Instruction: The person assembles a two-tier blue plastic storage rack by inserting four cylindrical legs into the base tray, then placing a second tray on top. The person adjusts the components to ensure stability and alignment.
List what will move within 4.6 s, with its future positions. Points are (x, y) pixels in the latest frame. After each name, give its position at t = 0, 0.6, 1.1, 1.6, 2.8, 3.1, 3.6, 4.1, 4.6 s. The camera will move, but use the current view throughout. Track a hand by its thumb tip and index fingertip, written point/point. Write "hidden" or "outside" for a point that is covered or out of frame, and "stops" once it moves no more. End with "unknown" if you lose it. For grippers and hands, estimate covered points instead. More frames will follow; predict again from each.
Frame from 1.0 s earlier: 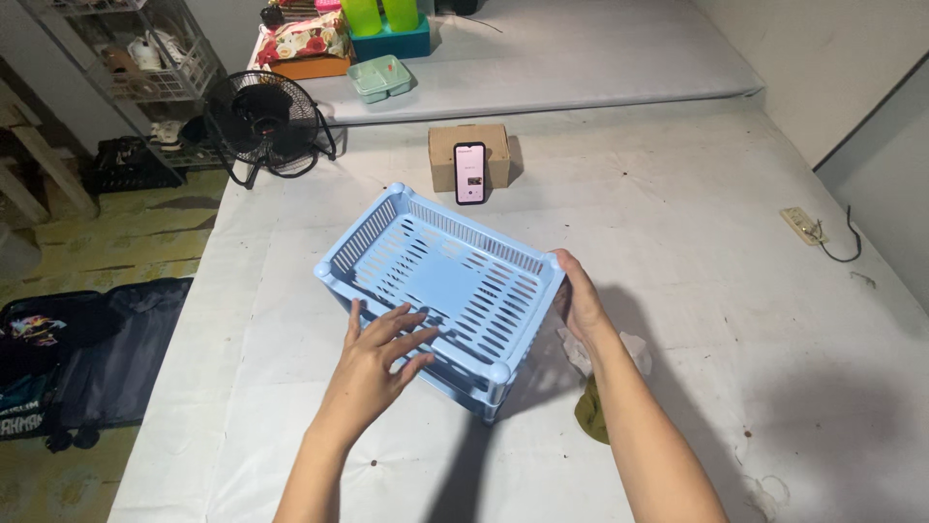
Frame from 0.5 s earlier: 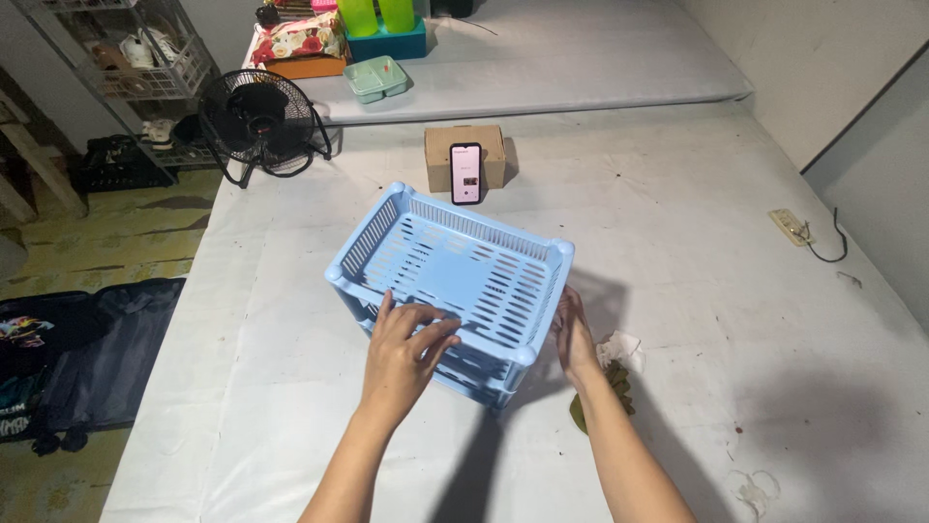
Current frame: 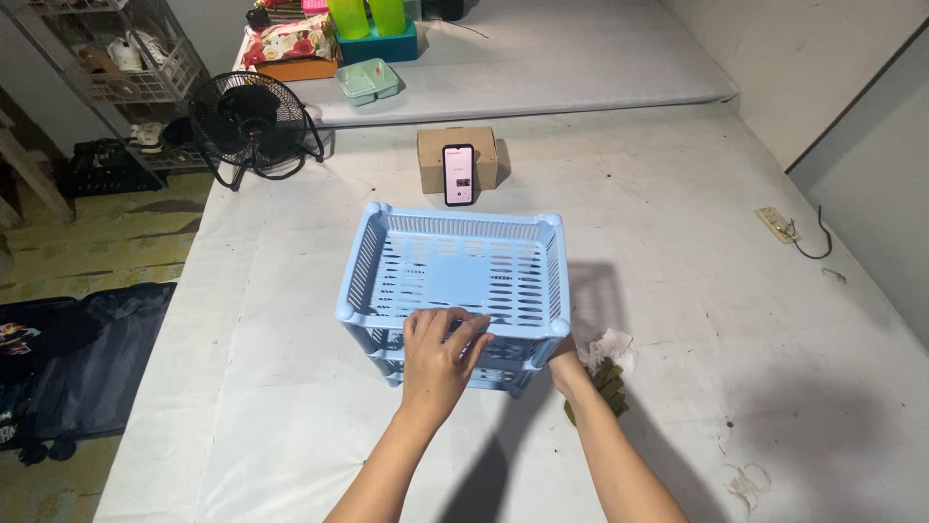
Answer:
blue plastic tiered storage rack: (456, 295) (479, 295) (475, 295) (474, 294) (477, 286) (477, 288) (474, 287) stops
left hand: (488, 336)/(484, 316) (337, 310)/(337, 294) (373, 268)/(383, 268) (372, 272)/(385, 275) (380, 206)/(400, 226) (376, 208)/(396, 224) (366, 207)/(396, 225) (362, 292)/(376, 278) (375, 283)/(377, 263)
right hand: (543, 319)/(538, 311) (575, 298)/(564, 294) (576, 243)/(561, 242) (574, 245)/(560, 241) (557, 198)/(535, 229) (557, 203)/(537, 231) (560, 194)/(532, 223) (572, 277)/(568, 261) (565, 260)/(560, 247)

